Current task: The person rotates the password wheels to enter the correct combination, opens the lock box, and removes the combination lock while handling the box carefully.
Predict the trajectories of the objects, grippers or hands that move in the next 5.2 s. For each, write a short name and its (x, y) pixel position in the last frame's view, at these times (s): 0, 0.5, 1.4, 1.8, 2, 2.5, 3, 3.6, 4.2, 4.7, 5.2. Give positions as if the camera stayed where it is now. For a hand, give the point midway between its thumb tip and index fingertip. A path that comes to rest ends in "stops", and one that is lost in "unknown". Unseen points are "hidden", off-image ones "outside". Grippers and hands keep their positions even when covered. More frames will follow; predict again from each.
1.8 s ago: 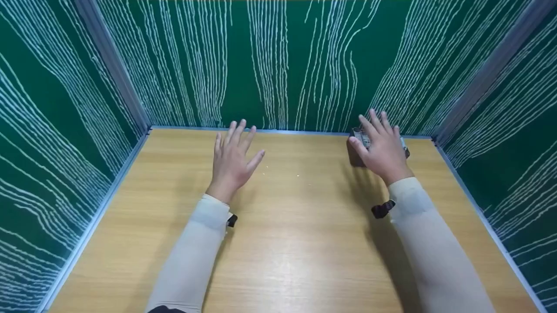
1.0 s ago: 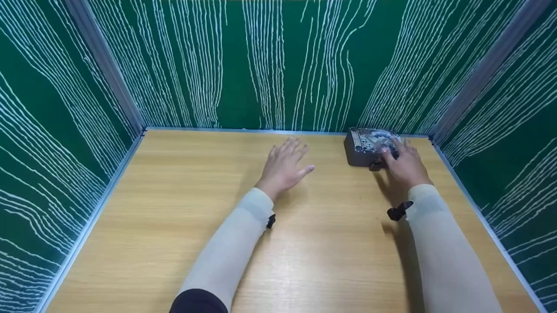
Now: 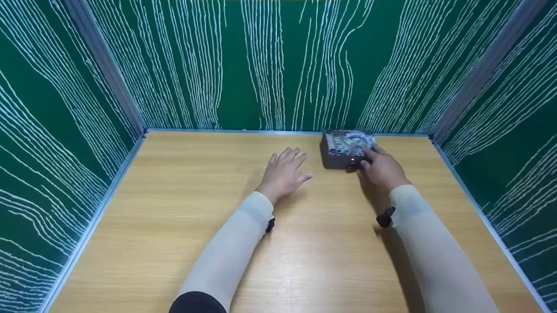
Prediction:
dark lock box with illustrated lid: (348, 149) (319, 153) (291, 164) stops
small combination padlock: (352, 169) (322, 174) (292, 185) (291, 186) (291, 187) (291, 187) (291, 189) (289, 191) (292, 188) (292, 181) (294, 178)
left hand: (320, 163) (307, 160) (284, 167) (284, 171) (291, 181) (302, 192) (303, 192) (298, 194) (299, 187) (302, 179) (303, 177)
right hand: (373, 151) (345, 157) (317, 167) (317, 170) (316, 177) (305, 189) (302, 189) (304, 193) (305, 189) (305, 180) (305, 179)

